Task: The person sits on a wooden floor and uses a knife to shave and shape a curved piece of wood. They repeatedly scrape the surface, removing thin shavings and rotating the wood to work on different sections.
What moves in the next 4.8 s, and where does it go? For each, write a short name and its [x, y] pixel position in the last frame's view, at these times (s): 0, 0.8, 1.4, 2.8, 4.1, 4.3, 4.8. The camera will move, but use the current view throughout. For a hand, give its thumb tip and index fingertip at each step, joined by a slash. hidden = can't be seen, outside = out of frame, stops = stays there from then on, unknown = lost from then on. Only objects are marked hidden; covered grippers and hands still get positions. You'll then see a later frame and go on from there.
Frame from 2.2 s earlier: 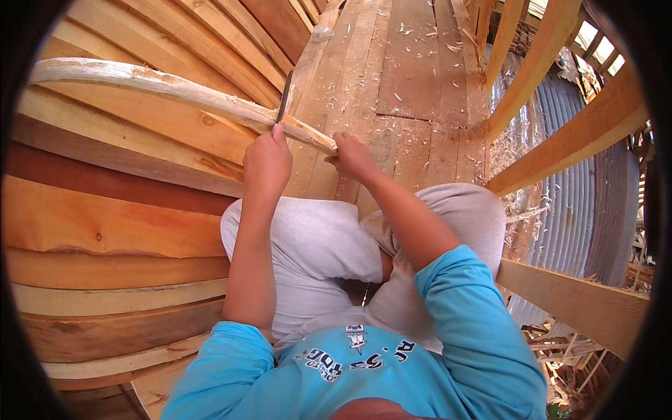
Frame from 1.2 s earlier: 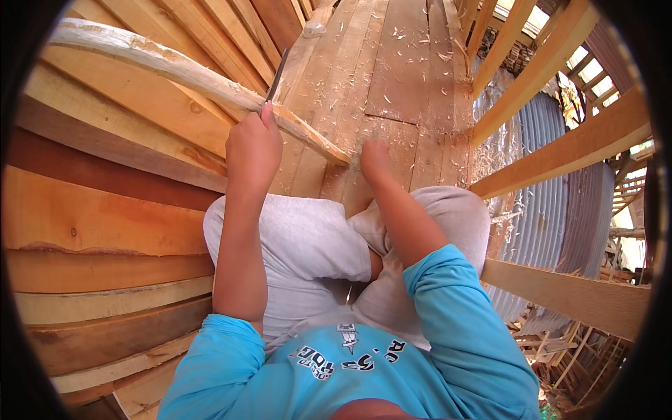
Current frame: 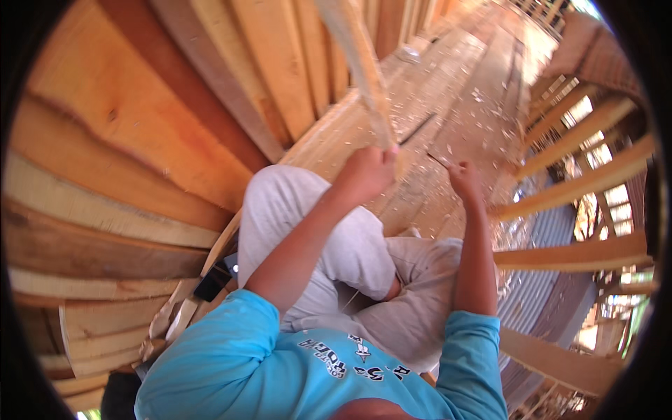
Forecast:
long curved piece of wood: [355, 47] [355, 47] [355, 47] [355, 47] [320, 14] [339, 34] [339, 45]
knife with a narrow blade: [410, 136] [399, 195] [405, 198] hidden [423, 148] [409, 152] [398, 143]
left hand: [397, 148]/[383, 173] [381, 193]/[365, 203] [388, 196]/[372, 205] [409, 174]/[398, 188] [368, 69]/[360, 42] [377, 54]/[378, 52] [379, 50]/[376, 57]
right hand: [449, 165]/[462, 163] [491, 133]/[516, 146] [475, 121]/[474, 119] unknown

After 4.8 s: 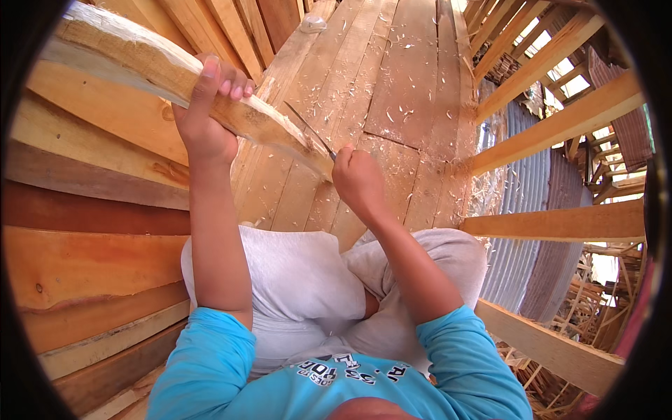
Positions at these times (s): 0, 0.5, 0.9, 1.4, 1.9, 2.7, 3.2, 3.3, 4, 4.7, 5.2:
long curved piece of wood: [178, 76] [176, 69] [180, 66] [185, 63] [169, 84] [145, 110] [144, 122] [154, 121] [171, 116] [166, 117] [158, 117]
knife with a narrow blade: [319, 140] [318, 134] [326, 144] [325, 138] [356, 125] [357, 112] [348, 110] [338, 116] [333, 147] [299, 129] [306, 123]
left hand: [215, 61]/[219, 70] [238, 63]/[236, 73] [239, 60]/[235, 69] [239, 56]/[235, 65] [219, 69]/[216, 77] [197, 101]/[198, 108] [207, 111]/[204, 113] [217, 113]/[213, 115] [247, 108]/[236, 111] [238, 106]/[228, 106] [231, 108]/[232, 109]
right hand: [351, 150]/[347, 176] [347, 146]/[344, 169] [351, 147]/[346, 170] [346, 147]/[342, 171] [348, 144]/[348, 154] [356, 136]/[353, 142] [352, 134]/[347, 137] [347, 137]/[343, 144] [338, 160]/[340, 178] [325, 157]/[328, 172] [325, 152]/[331, 165]

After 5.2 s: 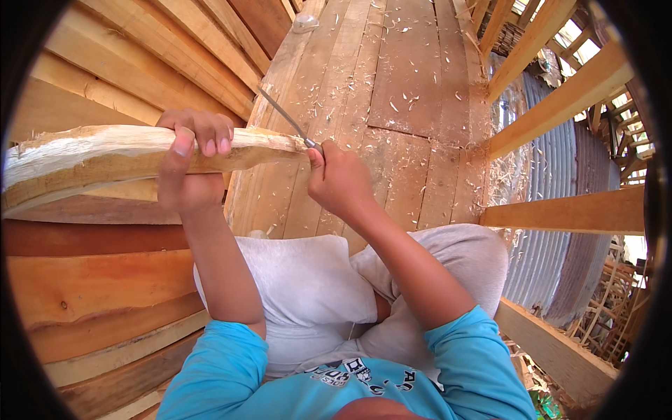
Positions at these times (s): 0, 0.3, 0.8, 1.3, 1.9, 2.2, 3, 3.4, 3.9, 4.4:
long curved piece of wood: [142, 152] [142, 154] [144, 144] [151, 144] [145, 153] [147, 157] [141, 165] [149, 166] [124, 154] [128, 147]
knife with a narrow blade: [296, 127] [286, 130] [291, 132] [311, 132] [326, 128] [326, 140] [317, 136] [318, 137] [332, 126] [345, 116]
left hand: [182, 141]/[190, 139] [184, 139]/[188, 139] [177, 126]/[182, 130] [201, 130]/[196, 133] [185, 157]/[185, 147] [183, 162]/[183, 152] [202, 169]/[195, 157] [207, 171]/[200, 161] [176, 152]/[179, 150] [162, 139]/[169, 141]
right hand: [319, 154]/[329, 166] [316, 158]/[324, 167] [315, 157]/[324, 170] [327, 154]/[334, 168] [341, 148]/[346, 153] [337, 151]/[333, 166] [332, 144]/[334, 173] [330, 142]/[344, 172] [331, 136]/[347, 168] [345, 138]/[351, 147]

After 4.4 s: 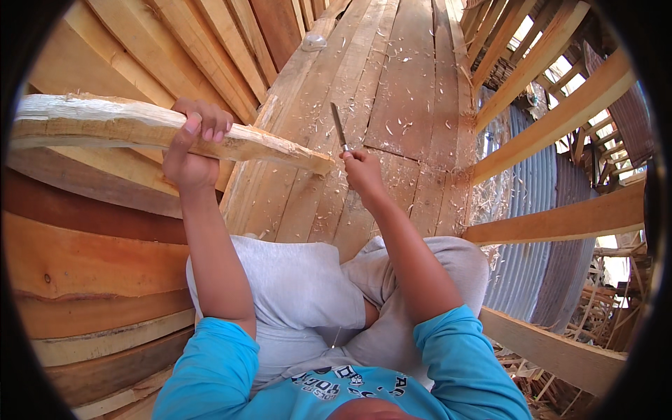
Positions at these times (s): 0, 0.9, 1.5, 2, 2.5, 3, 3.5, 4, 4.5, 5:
long curved piece of wood: [152, 126] [163, 125] [169, 106] [155, 109] [162, 106] [161, 105] [174, 109] [176, 125] [163, 116] [183, 117]
knife with a narrow blade: [340, 134] [317, 167] [292, 148] [299, 133] [301, 150] [305, 154] [312, 160] [320, 154] [311, 146] [315, 159]
left hand: [189, 125]/[191, 129] [197, 112]/[200, 117] [229, 97]/[222, 100] [224, 107]/[216, 111] [244, 113]/[233, 115] [238, 114]/[229, 116] [245, 116]/[237, 117] [237, 132]/[230, 132] [232, 126]/[227, 128] [238, 124]/[235, 122]
right hand: [339, 154]/[343, 164] [327, 174]/[325, 187] [311, 165]/[318, 183] [318, 151]/[322, 175] [318, 166]/[324, 182] [314, 157]/[318, 174] [319, 169]/[329, 179] [334, 169]/[338, 176] [319, 158]/[320, 186] [322, 164]/[326, 189]

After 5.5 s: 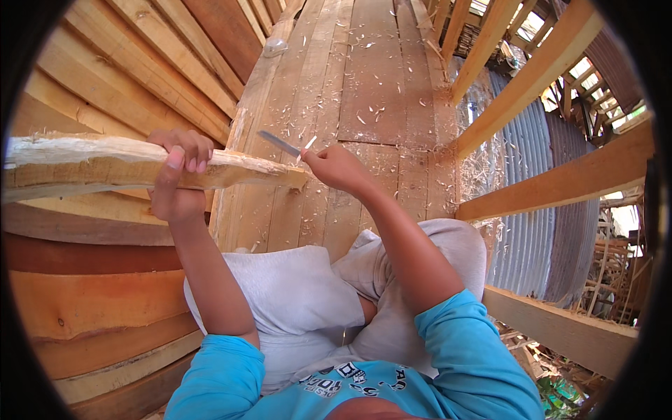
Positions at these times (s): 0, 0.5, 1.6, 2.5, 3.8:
long curved piece of wood: [136, 164] [127, 161] [102, 152] [109, 123] [97, 120]
knife with a narrow blade: [288, 148] [428, 107] [256, 129] hidden [292, 125]
left hand: [173, 158]/[172, 158] [180, 152]/[178, 154] [168, 148]/[162, 150] [178, 122]/[173, 120] [167, 116]/[161, 114]
right hand: [302, 152]/[320, 172] [418, 105]/[409, 105] [281, 146]/[285, 154] [313, 170]/[317, 175] [293, 142]/[296, 156]

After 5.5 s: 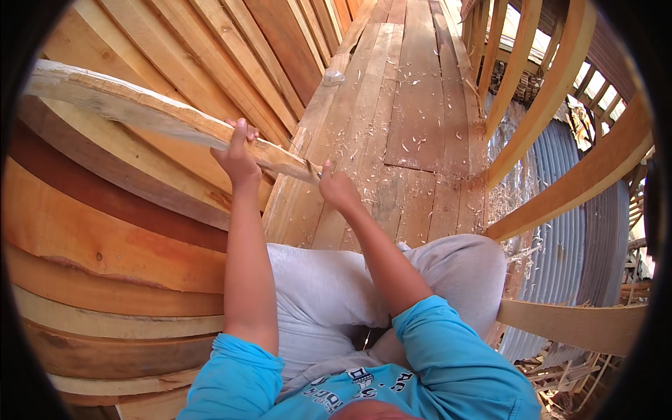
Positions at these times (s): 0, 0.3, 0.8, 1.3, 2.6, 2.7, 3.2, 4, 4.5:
long curved piece of wood: [178, 119] [189, 128] [242, 91] [301, 68] [258, 39] [226, 53] [206, 67] [210, 79] [198, 79]
knife with a narrow blade: [313, 170] [317, 172] [333, 162] [350, 161] [353, 163] [327, 146] [311, 136] [317, 147] [310, 145]
left hand: [241, 123]/[235, 125] [253, 144]/[244, 137] [304, 133]/[294, 122] [350, 135]/[338, 106] [312, 34]/[297, 37] [285, 44]/[273, 47] [256, 49]/[244, 51] [273, 63]/[257, 58] [257, 60]/[247, 62]
right hand: [328, 171]/[330, 183] [337, 171]/[339, 184] [351, 166]/[352, 180] [359, 165]/[357, 177] [365, 161]/[360, 174] [348, 156]/[344, 172] [340, 153]/[337, 173] [346, 164]/[340, 180] [339, 158]/[335, 179]

